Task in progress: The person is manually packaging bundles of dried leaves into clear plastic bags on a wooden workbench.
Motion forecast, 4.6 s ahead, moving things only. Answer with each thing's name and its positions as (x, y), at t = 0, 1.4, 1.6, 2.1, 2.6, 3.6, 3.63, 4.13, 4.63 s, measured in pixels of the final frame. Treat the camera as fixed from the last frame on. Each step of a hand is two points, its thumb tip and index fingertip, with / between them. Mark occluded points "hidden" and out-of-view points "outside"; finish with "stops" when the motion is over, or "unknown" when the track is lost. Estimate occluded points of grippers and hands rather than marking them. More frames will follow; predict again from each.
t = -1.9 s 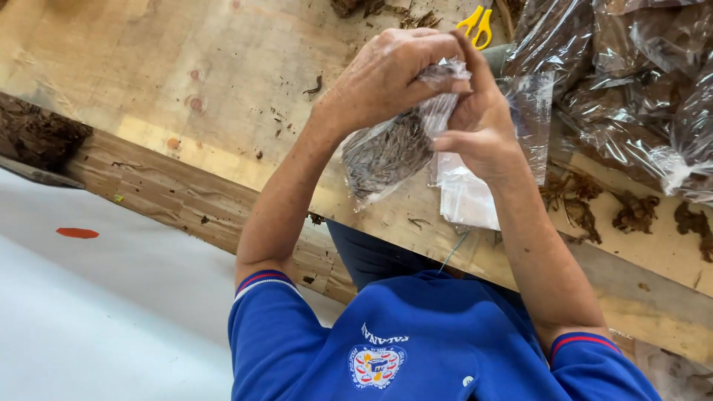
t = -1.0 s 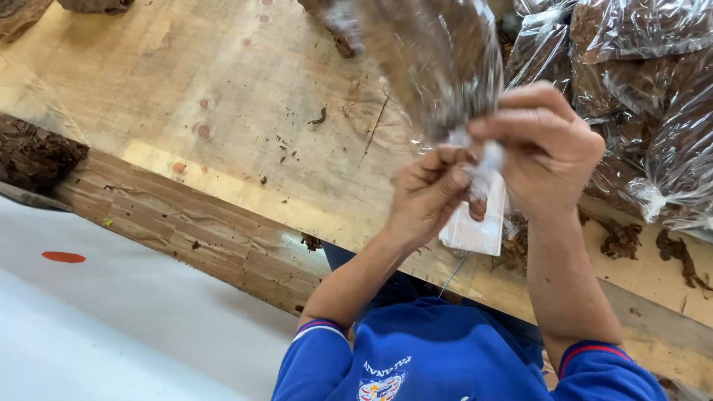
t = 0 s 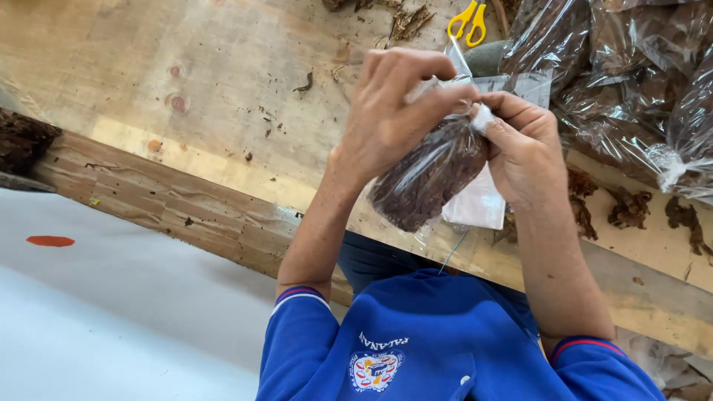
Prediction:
knotted clear bag of dried leaves: (431, 173) (412, 129) (420, 129) (414, 117) (405, 123) (380, 133) (377, 133) (361, 158) (426, 122)
left hand: (469, 111)/(467, 100) (419, 111)/(423, 101) (426, 113)/(425, 95) (418, 109)/(407, 98) (396, 107)/(404, 89) (322, 95)/(325, 92) (314, 94)/(317, 91) (335, 132)/(302, 96) (338, 93)/(322, 50)
right hand: (476, 120)/(473, 103) (434, 115)/(432, 109) (440, 110)/(438, 108) (419, 104)/(416, 106) (413, 97)/(407, 100) (369, 117)/(374, 69) (373, 125)/(381, 61) (365, 167)/(377, 128) (438, 150)/(454, 99)

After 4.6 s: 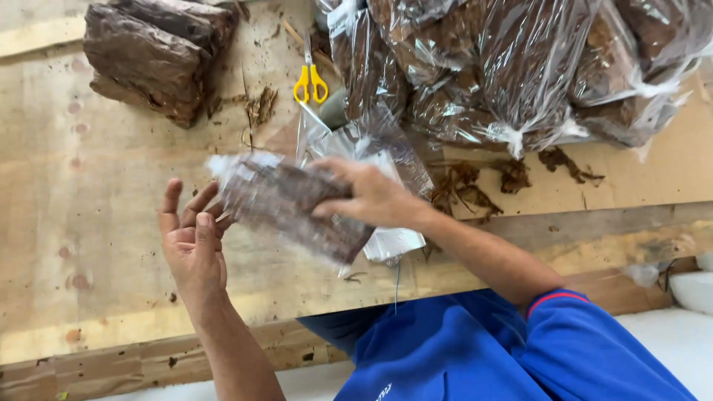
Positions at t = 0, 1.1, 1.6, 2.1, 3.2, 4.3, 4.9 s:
knotted clear bag of dried leaves: (292, 206) (480, 125) stops
clear plastic bag: hidden (331, 156) (331, 156) (331, 156) (331, 166) (353, 186) (341, 120)
left hand: (207, 215)/(175, 186) (204, 138)/(203, 130) (282, 48)/(276, 51) (282, 134)/(287, 105) (302, 150)/(304, 151) (340, 172)/(319, 167) (322, 185)/(303, 157)

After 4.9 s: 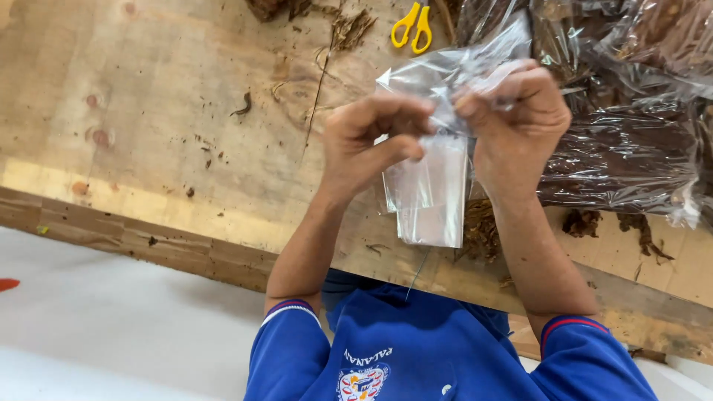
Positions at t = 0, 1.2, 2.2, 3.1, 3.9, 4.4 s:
clear plastic bag: (462, 80) (435, 91) (435, 52) (438, 50) (421, 76) (425, 86)
left hand: (425, 147)/(421, 106) (425, 109)/(420, 74) outside/(424, 15) (422, 79)/(414, 65) outside outside
right hand: (461, 100)/(489, 99) (471, 66)/(461, 75) (435, 58)/(433, 50) (448, 70)/(467, 33) (443, 70)/(463, 50) (457, 60)/(474, 48)

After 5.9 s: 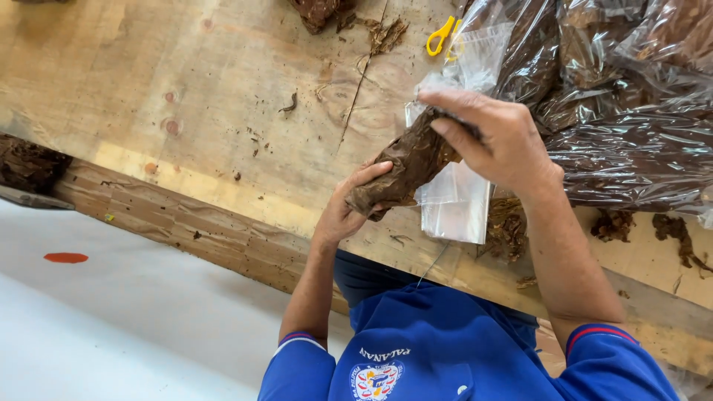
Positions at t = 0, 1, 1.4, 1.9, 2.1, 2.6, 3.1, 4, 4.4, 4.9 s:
clear plastic bag: (468, 69) (454, 101) (439, 114) (450, 92) (451, 93) (446, 78) (365, 86) (360, 71) (338, 57) (358, 53)
folded bundle of dried brown leaves: (410, 162) (329, 146) (272, 179) (331, 171) (375, 158) (409, 152) (375, 158) (358, 123) (387, 131) (404, 126)
left hand: (386, 200)/(387, 165) (362, 149)/(340, 128) (371, 125)/(338, 118) (366, 183)/(337, 114) (393, 177)/(366, 86) (411, 163)/(402, 106) (381, 156)/(358, 115) (369, 133)/(333, 100) (394, 151)/(359, 89) (367, 98)/(365, 90)
right hand: (437, 123)/(426, 98) (385, 144)/(388, 91) (376, 158)/(362, 122) (471, 99)/(479, 19) (459, 120)/(454, 41) (451, 151)/(396, 121) (409, 136)/(375, 129) (384, 179)/(381, 171) (362, 177)/(393, 102) (405, 133)/(406, 95)

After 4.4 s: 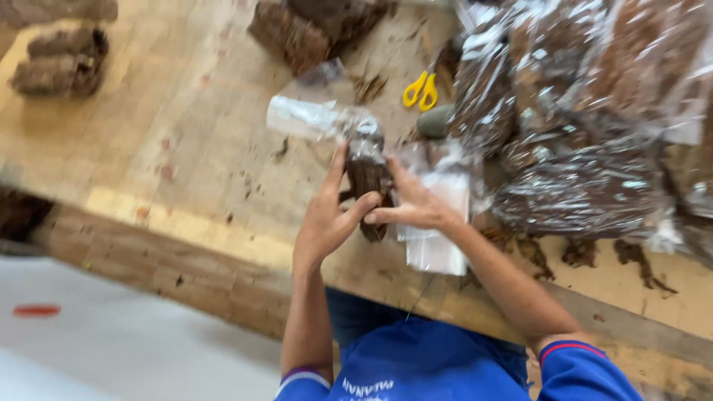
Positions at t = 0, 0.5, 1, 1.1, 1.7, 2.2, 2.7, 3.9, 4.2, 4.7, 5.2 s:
clear plastic bag: (325, 114) (342, 109) (368, 136) (371, 143) (342, 135) (340, 136) (343, 143) (363, 165) (359, 156) (332, 155) (338, 161)
folded bundle of dried brown leaves: (369, 180) (385, 177) (400, 180) (398, 175) (375, 167) (353, 160) (347, 155) (351, 202) (357, 196) (338, 181) (339, 173)
left hand: (377, 193)/(344, 140) (352, 147)/(350, 140) (386, 162)/(385, 156) (393, 171)/(391, 165) (375, 195)/(364, 174) (357, 182)/(344, 174) (351, 181)/(321, 163) (344, 225)/(324, 204) (355, 219)/(327, 197) (323, 213)/(312, 196) (330, 198)/(295, 177)
right hand: (349, 217)/(375, 149) (387, 176)/(387, 143) (394, 152)/(397, 139) (398, 151)/(401, 137) (401, 160)/(407, 143) (359, 214)/(366, 206) (361, 233)/(366, 228) (407, 150)/(421, 141) (355, 205)/(353, 190) (358, 211)/(362, 207) (362, 253)/(364, 249)

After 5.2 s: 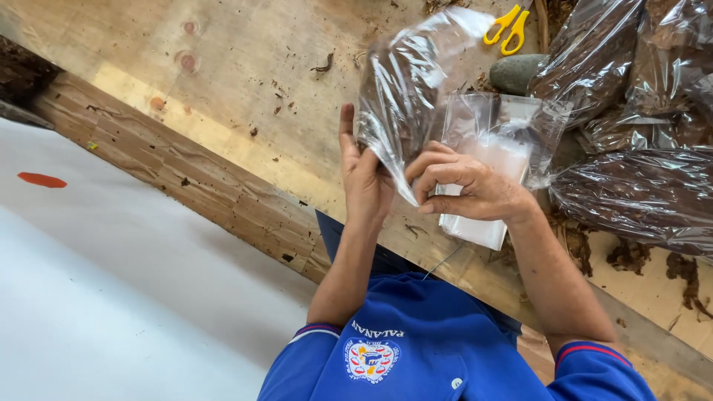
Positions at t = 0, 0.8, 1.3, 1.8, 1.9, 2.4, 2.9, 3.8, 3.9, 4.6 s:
clear plastic bag: (407, 95) (428, 105) (464, 120) (446, 107) (420, 116) (363, 145) (358, 149) (382, 145) (391, 156) (446, 145)
folded bundle of dried brown leaves: (398, 109) (428, 112) (460, 135) (451, 117) (427, 128) (397, 147) (400, 149) (399, 145) (402, 157) (438, 159)
left hand: (381, 137)/(344, 103) (402, 118)/(397, 113) (412, 14)/(375, 17) (421, 50)/(418, 56) (383, 63)/(391, 70) (293, 114)/(301, 118) (245, 118)/(239, 119) (345, 128)/(335, 114) (367, 130)/(360, 118) (510, 67)/(497, 46)
right hand: (414, 211)/(416, 207) (446, 123)/(464, 119) (525, 12)/(578, 30) (486, 35)/(528, 26) (424, 103)/(462, 53) (347, 186)/(347, 126) (348, 185)/(349, 128) (347, 176)/(370, 79) (352, 170)/(362, 60) (438, 134)/(449, 107)

